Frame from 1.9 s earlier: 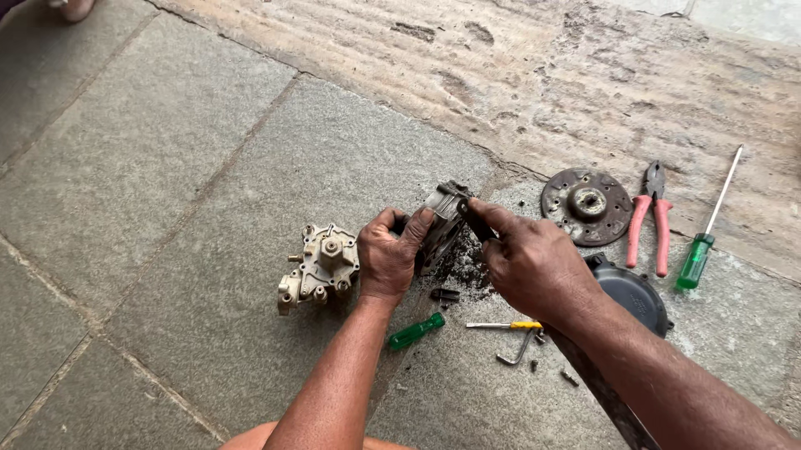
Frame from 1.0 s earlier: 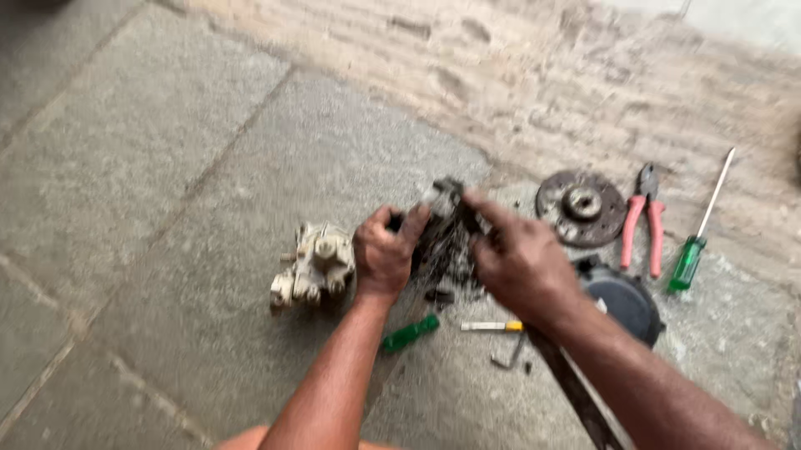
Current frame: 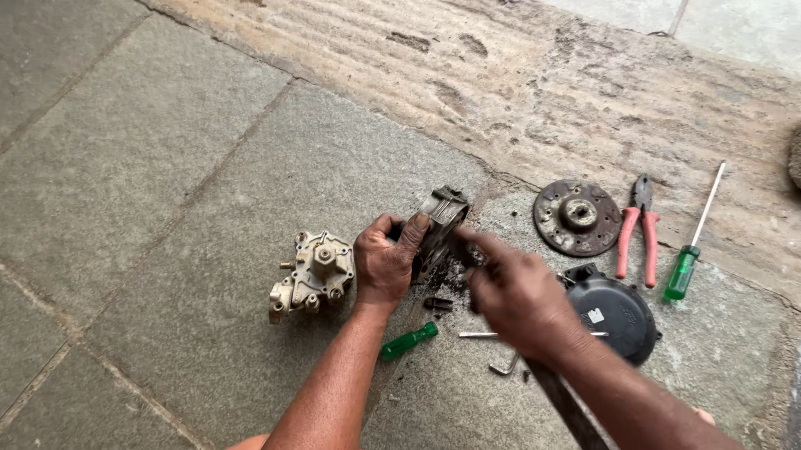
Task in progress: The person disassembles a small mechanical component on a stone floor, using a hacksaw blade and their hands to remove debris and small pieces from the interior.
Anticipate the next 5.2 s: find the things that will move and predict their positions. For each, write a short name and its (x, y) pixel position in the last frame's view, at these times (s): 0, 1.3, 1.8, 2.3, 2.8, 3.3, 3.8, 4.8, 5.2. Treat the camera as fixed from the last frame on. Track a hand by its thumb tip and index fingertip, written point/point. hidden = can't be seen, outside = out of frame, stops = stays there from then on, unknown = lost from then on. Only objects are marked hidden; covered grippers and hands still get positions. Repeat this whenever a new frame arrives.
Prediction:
round dark grey metal housing: (437, 228) (446, 239) (451, 246) (440, 251) (450, 253) (448, 253) (450, 250) (423, 240) (423, 237)
dark hacksaw blade: (536, 363) (568, 325) (546, 299) (484, 242) (517, 266) (640, 321) (645, 314) (595, 290) (598, 288)
left hand: (424, 218)/(412, 242) (427, 217)/(425, 220) (428, 204)/(423, 237) (396, 198)/(398, 222) (431, 207)/(416, 222) (432, 210)/(422, 221) (429, 208)/(413, 219) (412, 196)/(399, 212) (408, 191)/(396, 207)
right hand: (475, 277)/(455, 240) (542, 232)/(545, 186) (507, 235)/(503, 199) (479, 261)/(479, 225) (494, 271)/(482, 238) (492, 289)/(483, 261) (484, 284)/(475, 258) (461, 256)/(452, 235) (460, 261)/(446, 238)

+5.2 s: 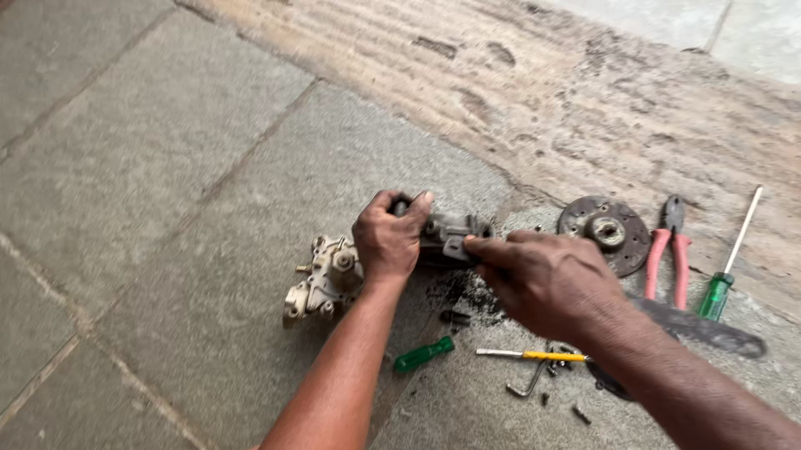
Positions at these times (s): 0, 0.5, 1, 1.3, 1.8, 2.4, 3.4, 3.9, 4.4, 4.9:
round dark grey metal housing: (444, 240) (459, 233) (455, 231) (457, 226) (463, 232) (457, 202) (446, 212) stops
dark hacksaw blade: (632, 309) (676, 310) (660, 308) (646, 307) (689, 313) (514, 218) (597, 261) (594, 286) (586, 283) (474, 196)
left hand: (432, 191)/(417, 207) (438, 187)/(418, 198) (440, 189)/(422, 208) (442, 184)/(422, 202) (445, 190)/(415, 207) (444, 187)/(435, 215) (439, 202)/(429, 223) stops
right hand: (485, 270)/(470, 244) (513, 260)/(502, 240) (491, 268)/(483, 243) (493, 275)/(486, 255) (544, 254)/(538, 239) (523, 221)/(520, 231) (479, 197)/(487, 214) (472, 198)/(485, 218) (477, 191)/(488, 213) (477, 204)/(485, 222)

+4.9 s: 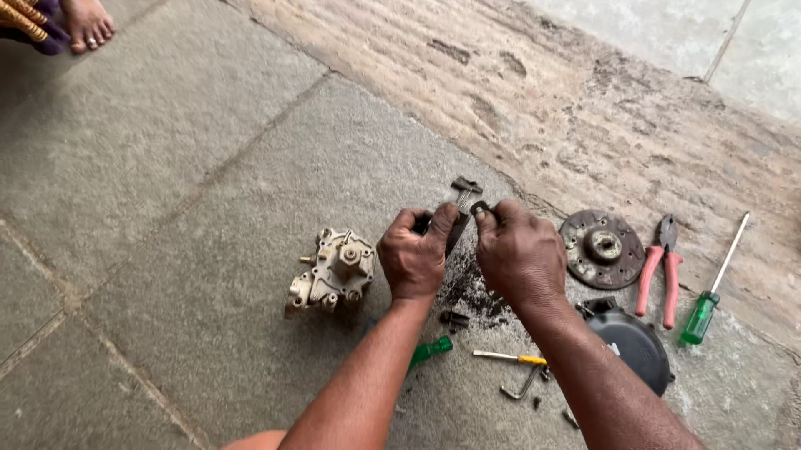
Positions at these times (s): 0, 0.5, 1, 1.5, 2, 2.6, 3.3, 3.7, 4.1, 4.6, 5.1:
dark hacksaw blade: (481, 210) (478, 217) (476, 225) (470, 231) (473, 210) (463, 226) (600, 281) (607, 260) (604, 256) (629, 166) (610, 107)
left hand: (454, 211)/(436, 229) (449, 202)/(436, 222) (451, 208)/(441, 230) (452, 205)/(441, 231) (453, 199)/(441, 221) (444, 201)/(440, 221) (436, 202)/(437, 222) stops
right hand: (484, 218)/(489, 236) (463, 233)/(467, 243) (481, 231)/(481, 238) (477, 233)/(476, 253) (481, 220)/(482, 237) (469, 225)/(473, 242) (481, 214)/(487, 228) (492, 201)/(498, 209) (470, 204)/(478, 211) (487, 174)/(498, 197) (490, 176)/(505, 190)

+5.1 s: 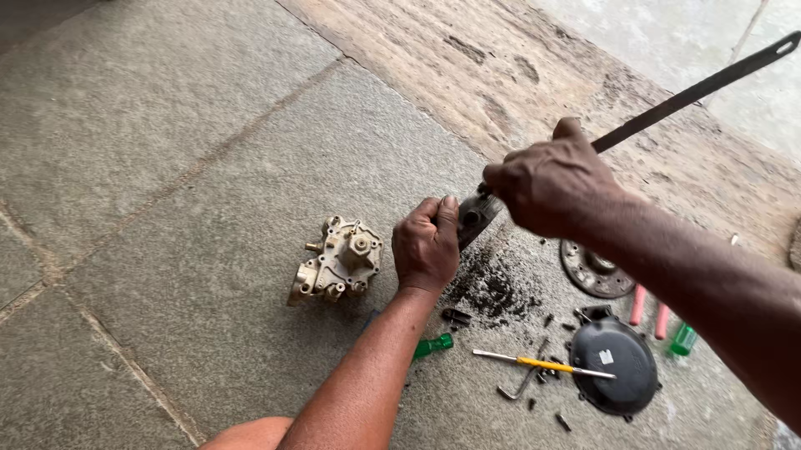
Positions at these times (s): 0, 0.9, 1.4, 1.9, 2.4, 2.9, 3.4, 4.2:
round dark grey metal housing: (472, 219) (478, 218) (488, 222) (516, 231) (511, 234) (509, 234) stops
dark hacksaw blade: (638, 124) (691, 283) (702, 295) (682, 296) (677, 255) (680, 252) (679, 255) (675, 226)
left hand: (451, 197)/(452, 227) (450, 197)/(441, 212) (494, 237)/(461, 200) (527, 256)/(495, 222) (521, 253)/(491, 235) (531, 249)/(485, 240) (533, 248)/(493, 238) (534, 241)/(493, 228)
right hand: (510, 181)/(523, 196) (568, 282)/(570, 293) (575, 271)/(576, 276) (570, 249)/(569, 259) (558, 235)/(555, 236) (553, 227)/(553, 235) (551, 230)/(554, 245) (550, 227)/(552, 231)

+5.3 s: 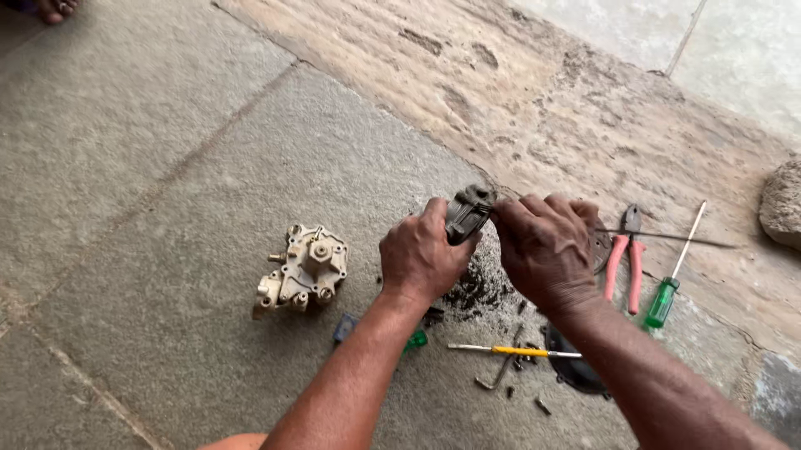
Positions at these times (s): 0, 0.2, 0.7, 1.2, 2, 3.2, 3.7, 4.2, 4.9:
round dark grey metal housing: (467, 216) (460, 210) (459, 223) (453, 228) (445, 225) (463, 233) (462, 234) stops
dark hacksaw blade: (613, 231) (607, 228) (616, 283) (602, 261) (594, 263) (623, 151) (609, 170) (618, 168) (607, 192)
left hand: (485, 230)/(446, 226) (477, 227)/(443, 222) (456, 248)/(433, 209) (467, 242)/(442, 221) (471, 242)/(440, 227) (472, 251)/(458, 229) stops
right hand: (493, 219)/(498, 226) (484, 222)/(490, 235) (524, 227)/(519, 230) (493, 217)/(492, 228) (491, 211)/(488, 223) (505, 206)/(494, 214) (498, 207)/(489, 222) (503, 209)/(494, 221) (485, 211)/(476, 216)

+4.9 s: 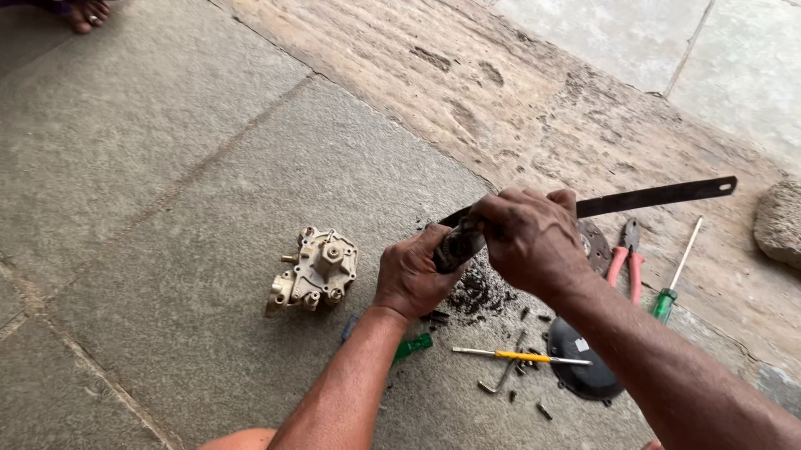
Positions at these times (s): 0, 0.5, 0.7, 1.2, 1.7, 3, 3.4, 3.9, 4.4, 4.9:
round dark grey metal housing: (458, 240) (453, 245) (458, 242) (463, 241) (458, 246) (438, 262) (457, 266) (452, 269) (450, 262) (440, 243)
dark hacksaw blade: (601, 205) (586, 201) (598, 211) (628, 189) (648, 289) (646, 286) (653, 287) (657, 324) (635, 337) (589, 325)
left hand: (472, 254)/(458, 238) (468, 253)/(454, 238) (468, 256)/(453, 239) (471, 255)/(461, 235) (471, 275)/(464, 247) (414, 244)/(391, 223) (435, 248)/(406, 239) (449, 254)/(404, 224) (453, 251)/(421, 215) (445, 208)/(417, 192)
right hand: (486, 221)/(478, 226) (477, 215)/(464, 225) (483, 213)/(472, 218) (510, 226)/(501, 240) (549, 262)/(542, 260) (553, 258)/(546, 250) (552, 255)/(545, 252) (558, 254)/(561, 241) (541, 272)/(525, 263) (498, 270)/(497, 272)

